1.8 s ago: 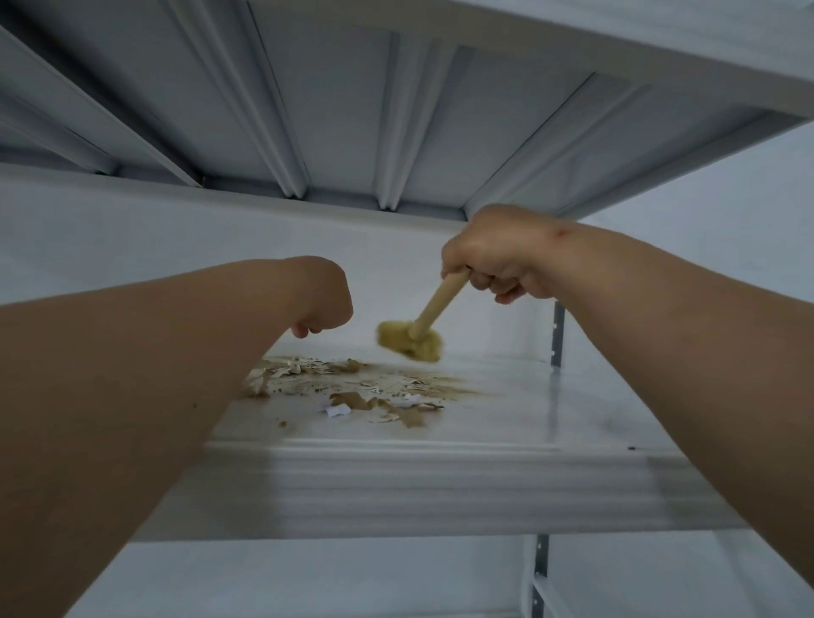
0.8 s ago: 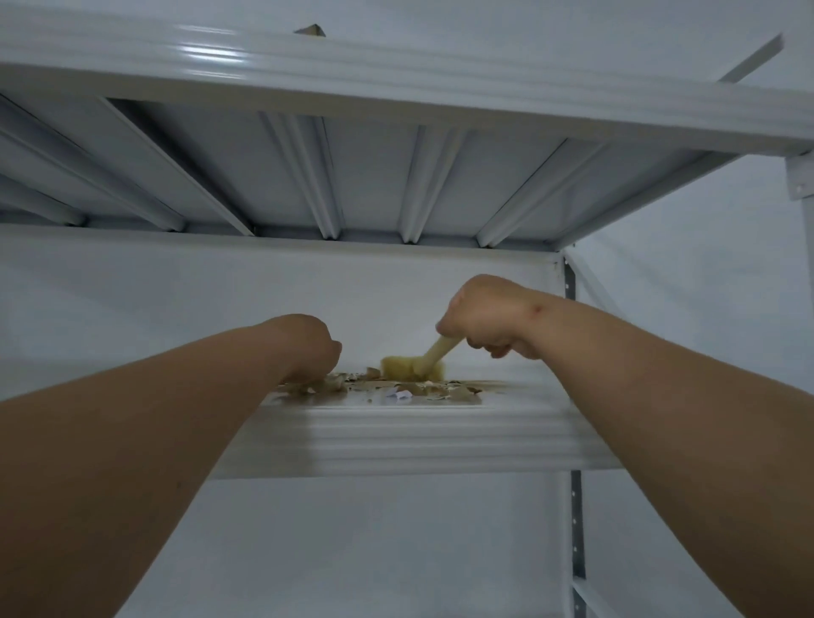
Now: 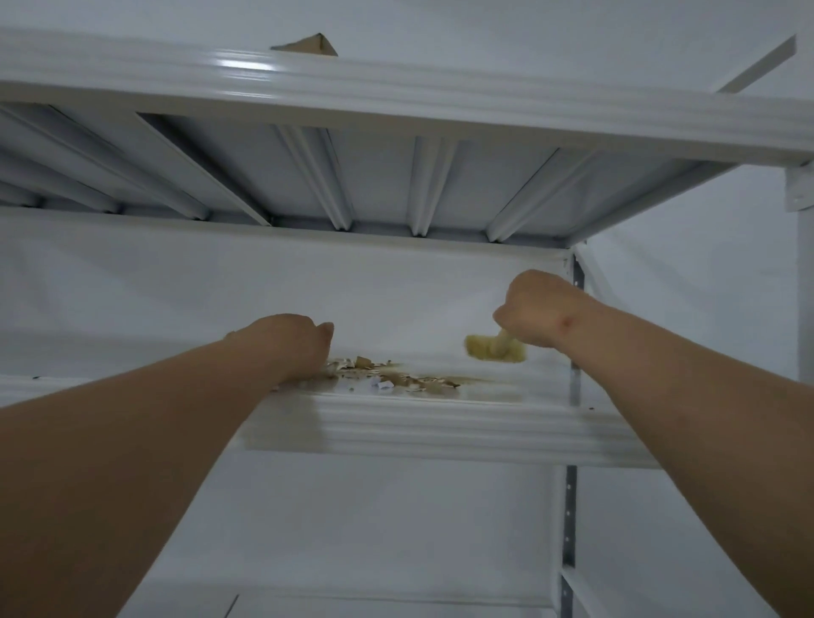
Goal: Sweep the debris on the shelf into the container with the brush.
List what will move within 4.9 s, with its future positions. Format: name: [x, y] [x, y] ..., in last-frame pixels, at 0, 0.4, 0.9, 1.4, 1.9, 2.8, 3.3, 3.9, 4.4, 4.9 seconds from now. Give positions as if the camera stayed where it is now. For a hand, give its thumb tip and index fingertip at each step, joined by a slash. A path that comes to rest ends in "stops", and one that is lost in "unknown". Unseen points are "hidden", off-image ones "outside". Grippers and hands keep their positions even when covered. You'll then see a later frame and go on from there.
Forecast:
wooden-handled yellow brush: [502, 342] [445, 346] [412, 349] [430, 341] [396, 358] [444, 320] [431, 325] [441, 361] [576, 350] [517, 376]
pile of brown and white debris: [388, 377] [388, 377] [388, 377] [388, 377] [351, 370] [330, 370] stops
left hand: [314, 321]/[301, 338] [310, 313]/[296, 343] [265, 329]/[265, 339] [265, 326]/[269, 335] [273, 323]/[270, 334] [286, 325]/[295, 338] [292, 314]/[295, 328] [300, 313]/[294, 339] [359, 313]/[349, 330] [371, 323]/[355, 322]
right hand: [514, 319]/[519, 328] [468, 318]/[472, 337] [452, 317]/[447, 322] [453, 308]/[457, 317] [428, 322]/[431, 322] [472, 268]/[476, 274] [456, 302]/[466, 321] [466, 336]/[473, 345] [614, 301]/[632, 313] [525, 302]/[526, 318]

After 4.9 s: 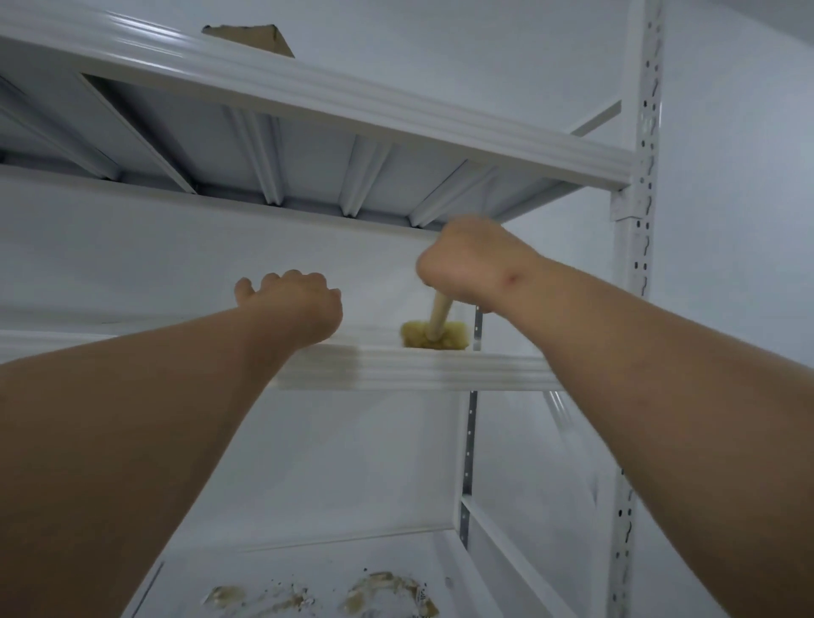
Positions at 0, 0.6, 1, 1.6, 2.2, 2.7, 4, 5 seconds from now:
wooden-handled yellow brush: [438, 319] [347, 319] [372, 305] [333, 308] [289, 304] [286, 290] [283, 265] [266, 284]
left hand: [323, 288]/[306, 289] [208, 285]/[197, 297] [206, 269]/[193, 277] [196, 264]/[182, 269] [178, 268]/[171, 285] [184, 269]/[181, 286] [187, 273]/[178, 285] [192, 278]/[183, 287]
right hand: [444, 271]/[445, 281] [371, 301]/[369, 304] [384, 285]/[384, 294] [330, 292]/[342, 301] [298, 283]/[303, 295] [298, 266]/[304, 274] [305, 232]/[314, 238] [283, 235]/[289, 236]

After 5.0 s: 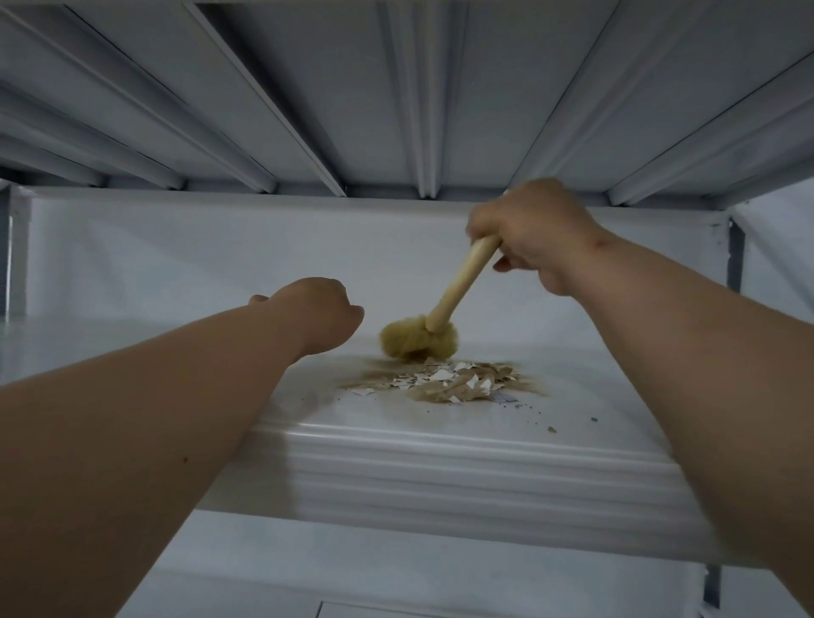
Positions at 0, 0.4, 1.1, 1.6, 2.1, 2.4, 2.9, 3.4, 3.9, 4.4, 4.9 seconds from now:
wooden-handled yellow brush: [446, 306] [460, 320] [464, 301] [503, 327] [532, 339] [558, 300] [579, 316] [632, 328] [716, 332] [628, 332] [431, 285]
left hand: [350, 300]/[339, 312] [352, 300]/[341, 312] [354, 299]/[342, 309] [352, 295]/[343, 302] [357, 282]/[341, 291] [331, 289]/[315, 302] [339, 318]/[329, 329] [308, 313]/[294, 337] [261, 335]/[253, 364] [174, 354]/[218, 355] [104, 332]/[167, 309]
right hand: [471, 230]/[481, 231] [468, 261]/[482, 261] [486, 215]/[492, 211] [491, 261]/[511, 277] [505, 256]/[542, 288] [544, 203]/[580, 237] [559, 202]/[595, 233] [637, 208]/[693, 244] [785, 131]/outside [689, 164]/[754, 231] [476, 90]/[516, 178]

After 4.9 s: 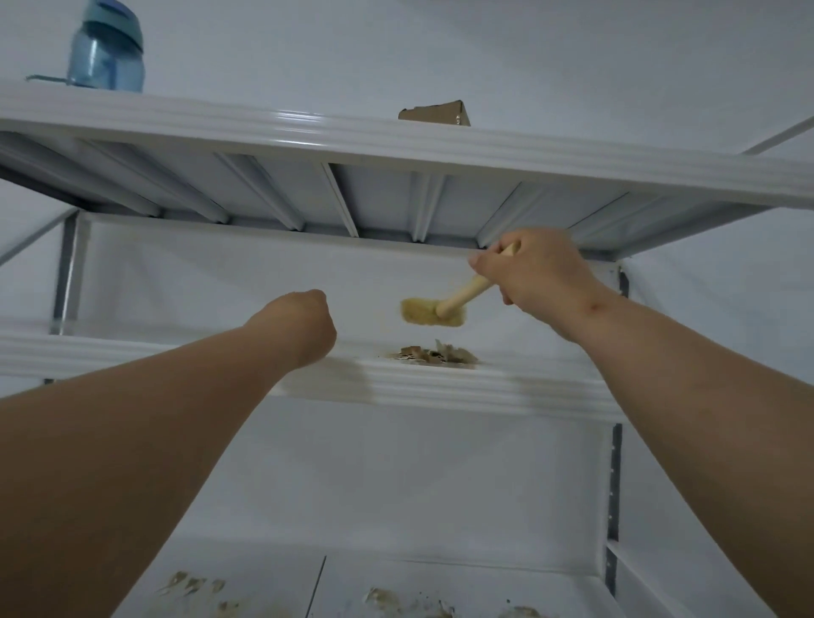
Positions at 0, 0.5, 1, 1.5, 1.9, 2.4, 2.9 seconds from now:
wooden-handled yellow brush: [455, 301] [426, 313] [416, 305] [404, 325] [433, 314] [271, 402] outside
left hand: [303, 318]/[314, 310] [280, 326]/[295, 317] [290, 324]/[302, 317] [308, 336]/[314, 327] [296, 341]/[302, 334] [174, 410]/[177, 407] outside
right hand: [472, 248]/[482, 269] [436, 278]/[442, 293] [430, 282]/[432, 293] [422, 311]/[421, 319] [463, 292]/[452, 301] [329, 367]/[320, 385] outside

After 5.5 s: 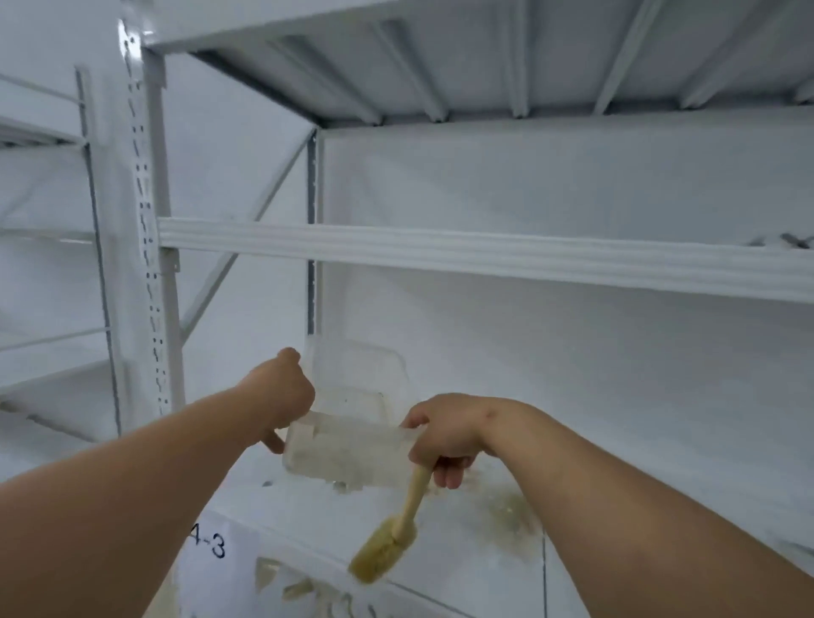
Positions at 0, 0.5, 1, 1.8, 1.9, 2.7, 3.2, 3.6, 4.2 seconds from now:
wooden-handled yellow brush: [403, 519] [777, 603] outside outside outside outside outside outside outside
clear plastic container: [355, 427] [590, 438] [780, 391] outside outside outside outside outside [776, 370]
pile of brown and white debris: [782, 241] [782, 241] [782, 241] [782, 241] [782, 241] outside outside stops
left hand: [295, 389]/[298, 354] [532, 392]/[554, 391] [789, 331]/[799, 334] outside outside outside outside outside outside/[803, 313]
right hand: [422, 453]/[403, 448] outside/[749, 408] outside outside outside outside outside outside outside

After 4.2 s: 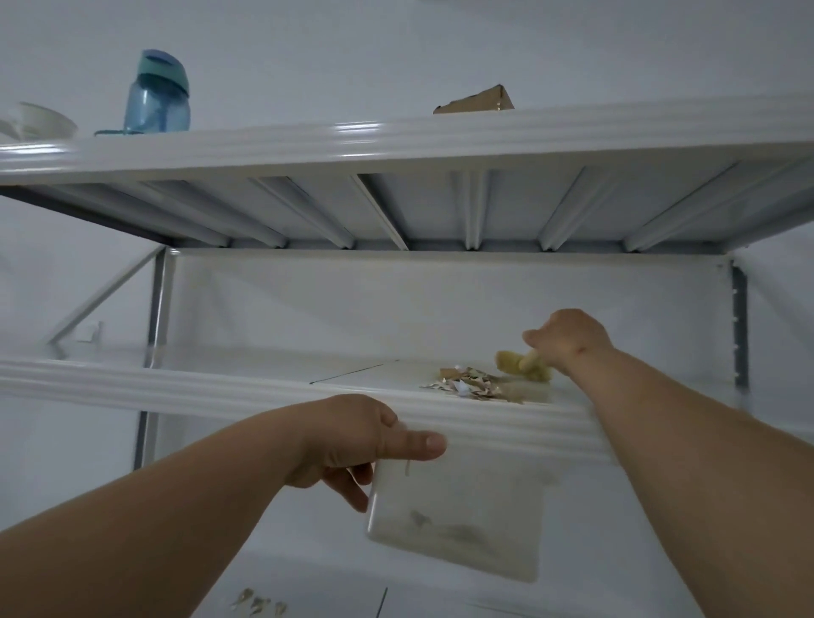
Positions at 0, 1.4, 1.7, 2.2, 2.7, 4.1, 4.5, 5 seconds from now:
wooden-handled yellow brush: [529, 361] [506, 362] [486, 340] [462, 365] [529, 353] [526, 369] [566, 334] [543, 364]
clear plastic container: [458, 510] [483, 494] [479, 500] [478, 498] [485, 508] [491, 496] stops
pile of brown and white debris: [476, 385] [494, 405] [489, 400] [485, 399] [492, 397] [505, 409] [493, 560] [493, 550]
left hand: [445, 449]/[411, 464] [478, 438]/[430, 458] [470, 442]/[425, 463] [467, 438]/[424, 459] [472, 444]/[427, 466] [491, 441]/[444, 454] [488, 438]/[441, 465] [492, 437]/[442, 460]
right hand: [527, 335]/[541, 354] [540, 301]/[542, 297] [514, 292]/[520, 297] [494, 316]/[498, 317] [548, 318]/[552, 328] [547, 305]/[558, 307] [596, 277]/[600, 287] [561, 298]/[568, 302]

